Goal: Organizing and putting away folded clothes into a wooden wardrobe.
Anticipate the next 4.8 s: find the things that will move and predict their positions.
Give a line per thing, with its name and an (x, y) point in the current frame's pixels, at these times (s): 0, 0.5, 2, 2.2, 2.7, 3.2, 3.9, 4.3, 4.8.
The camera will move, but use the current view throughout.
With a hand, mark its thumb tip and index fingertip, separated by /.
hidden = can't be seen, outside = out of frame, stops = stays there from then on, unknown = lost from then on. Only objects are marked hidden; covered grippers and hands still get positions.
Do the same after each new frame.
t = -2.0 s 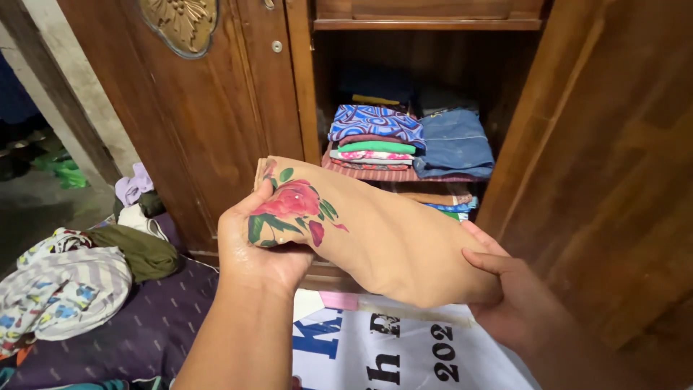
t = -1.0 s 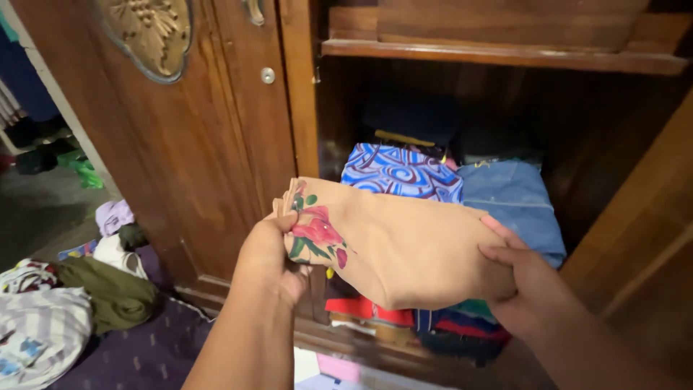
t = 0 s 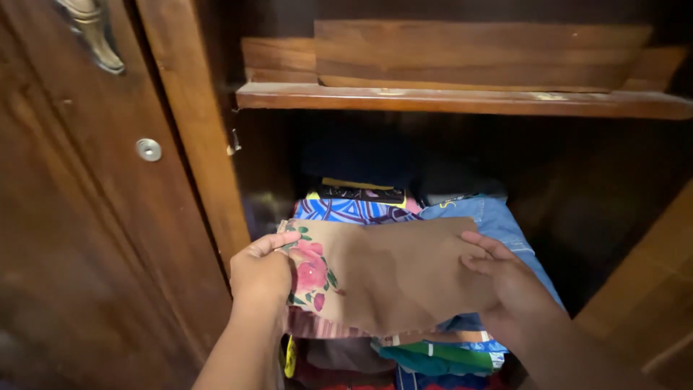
folded tan cloth with rose print: (384, 273) (381, 238) (383, 211) (377, 204) (378, 225) (380, 229) (372, 241) stops
left hand: (287, 262)/(299, 239) (310, 225)/(319, 201) (332, 205)/(331, 184) (333, 199)/(331, 177) (335, 233)/(327, 235) (331, 227)/(318, 234) (327, 270)/(306, 264) (317, 282)/(310, 274) (348, 264)/(329, 253)
right hand: (468, 258)/(463, 237) (456, 242)/(449, 228) (442, 227)/(442, 211) (441, 228)/(441, 209) (444, 244)/(439, 244) (450, 247)/(452, 249) (435, 257)/(438, 260) (440, 263)/(441, 264) (422, 262)/(434, 254)

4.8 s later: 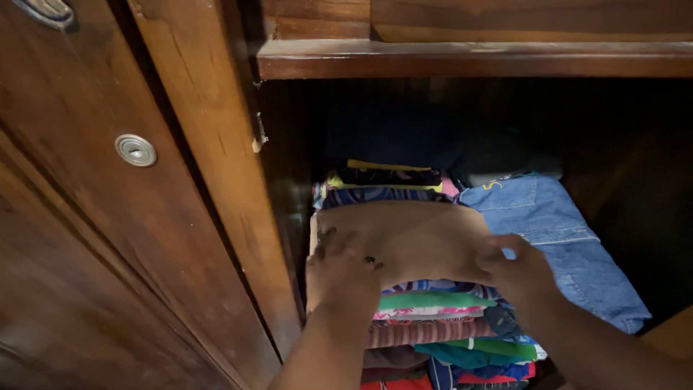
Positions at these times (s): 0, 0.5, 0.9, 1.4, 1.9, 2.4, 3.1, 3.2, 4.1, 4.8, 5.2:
folded tan cloth with rose print: (403, 242) (402, 233) (390, 232) (390, 232) (390, 232) hidden hidden hidden hidden hidden hidden
left hand: (379, 275)/(348, 257) (379, 268)/(377, 248) (370, 253)/(355, 229) (476, 208)/(461, 177) outside unknown
right hand: (479, 264)/(490, 250) (464, 276)/(474, 255) (491, 262)/(506, 255) (635, 250)/(626, 246) unknown

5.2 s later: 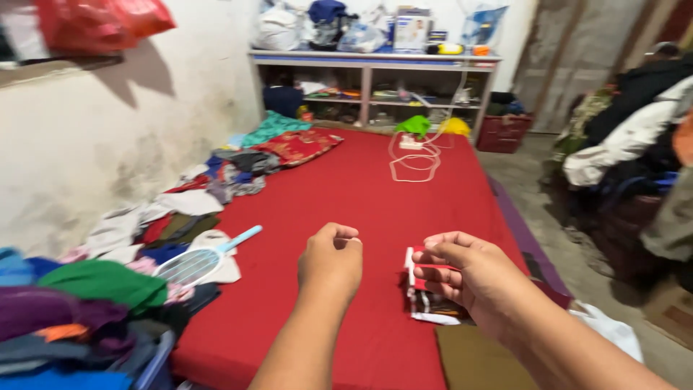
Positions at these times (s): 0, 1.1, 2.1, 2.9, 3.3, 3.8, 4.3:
left hand: (353, 242)/(353, 239) (427, 210)/(427, 211) (488, 246)/(487, 247) (495, 232)/(495, 236) (491, 223)/(494, 227) (492, 217)/(491, 218) (496, 260)/(493, 265)
right hand: (433, 242)/(428, 245) (499, 222)/(494, 223) (572, 268)/(567, 270) (576, 258)/(571, 261) (573, 243)/(569, 247) (575, 221)/(570, 225) (576, 250)/(574, 255)

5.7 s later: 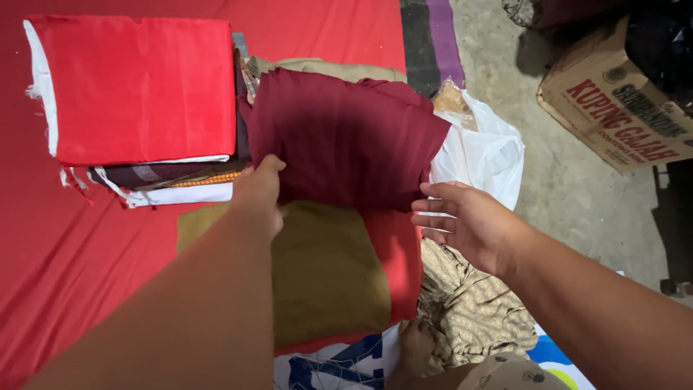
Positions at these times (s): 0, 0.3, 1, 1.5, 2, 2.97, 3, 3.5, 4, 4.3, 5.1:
folded maroon garment: (344, 139) (339, 133) (362, 133) (282, 54) outside hidden hidden hidden hidden hidden hidden
left hand: (284, 163)/(260, 168) (301, 146)/(260, 159) (337, 119)/(348, 114) outside unknown
right hand: (429, 188)/(427, 192) (430, 191)/(428, 195) (430, 151)/(393, 193) (438, 62)/(376, 115) outside unknown

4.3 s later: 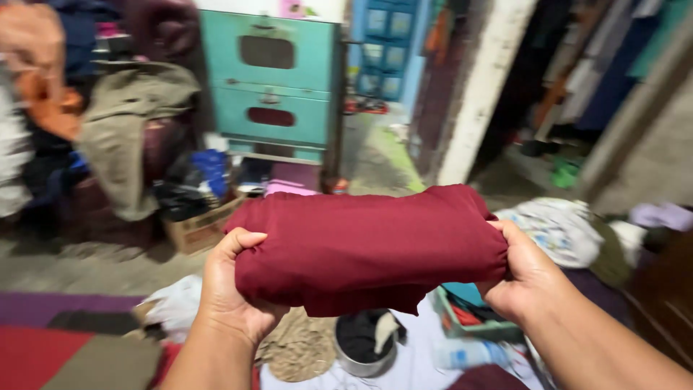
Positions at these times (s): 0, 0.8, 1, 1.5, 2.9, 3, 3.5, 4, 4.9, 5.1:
folded maroon garment: (366, 249) outside outside hidden outside outside hidden hidden hidden hidden
left hand: (260, 235)/(286, 224) (490, 270)/(522, 271) (627, 317)/(662, 322) outside outside outside outside outside outside outside
right hand: (486, 223)/(482, 223) outside outside unknown

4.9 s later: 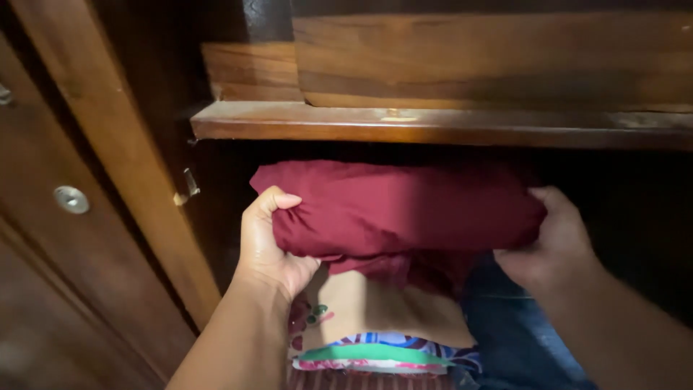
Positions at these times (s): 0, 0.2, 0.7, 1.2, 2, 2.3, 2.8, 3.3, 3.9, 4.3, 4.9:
folded maroon garment: (401, 214) (395, 185) (385, 238) (385, 229) (382, 237) (387, 232) (350, 241) stops
left hand: (293, 197)/(322, 181) (302, 168)/(325, 158) (315, 230)/(327, 236) (330, 217)/(324, 225) (307, 238)/(293, 218) (322, 213)/(306, 201) (362, 224)/(352, 214) (329, 238)/(319, 229) (329, 211)/(313, 196) (367, 204)/(347, 188) (557, 280)/(518, 250)
right hand: (531, 188)/(515, 182) (514, 173)/(512, 174) (473, 242)/(472, 246) (458, 232)/(460, 242) (451, 241)/(450, 256) (473, 252)/(466, 260) (453, 229)/(469, 225) (422, 238)/(447, 243) (462, 232)/(466, 244) (484, 236)/(471, 237) outside

